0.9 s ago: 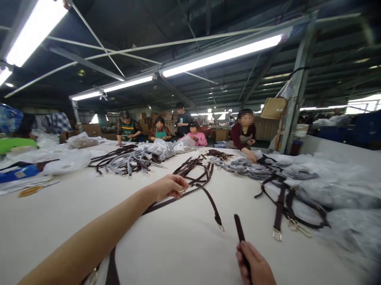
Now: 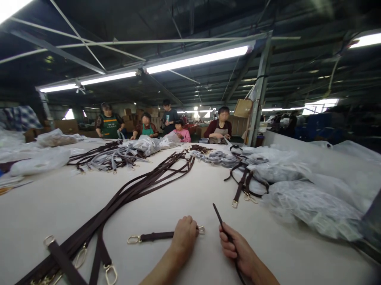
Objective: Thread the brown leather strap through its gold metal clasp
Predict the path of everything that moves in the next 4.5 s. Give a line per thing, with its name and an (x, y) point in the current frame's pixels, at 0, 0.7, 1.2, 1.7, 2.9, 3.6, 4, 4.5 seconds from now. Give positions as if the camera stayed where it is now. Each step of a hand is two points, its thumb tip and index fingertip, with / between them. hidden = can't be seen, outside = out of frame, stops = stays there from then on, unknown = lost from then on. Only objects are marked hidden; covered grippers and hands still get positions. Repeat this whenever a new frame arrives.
long brown leather strap: (227, 234) (202, 231) (204, 236) (211, 246) (213, 242) (191, 255) (201, 231) (205, 233)
short brown strap with gold buckle and clasp: (164, 235) (167, 244) (168, 258) (172, 277) (174, 281) (169, 281) (164, 270) (164, 271)
left hand: (197, 231)/(199, 232) (200, 234)/(204, 225) (204, 233)/(207, 236) (213, 253)/(213, 249) (213, 260)/(215, 255) (208, 244)/(208, 252) (200, 251)/(206, 248) (197, 244)/(204, 248)
right hand: (219, 223)/(220, 231) (201, 228)/(202, 240) (204, 221)/(203, 227) (216, 210)/(212, 219) (223, 204)/(219, 212) (193, 236)/(188, 251) (199, 231)/(199, 224) (201, 220)/(202, 229)

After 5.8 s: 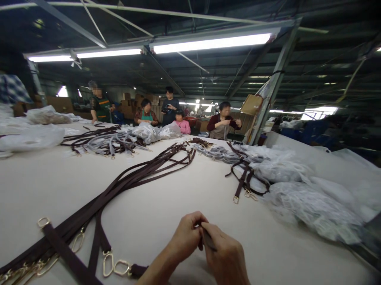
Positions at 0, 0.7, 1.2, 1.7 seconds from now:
long brown leather strap: (207, 239) (213, 231) (205, 226) (219, 229)
short brown strap with gold buckle and clasp: (156, 272) (171, 255) (164, 245) (168, 237)
left hand: (205, 231)/(207, 229) (200, 243)/(206, 217) (208, 251)/(220, 243) (205, 234)/(209, 227)
right hand: (208, 232)/(200, 225) (217, 223)/(223, 234) (207, 227)/(195, 212) (216, 218)/(223, 232)

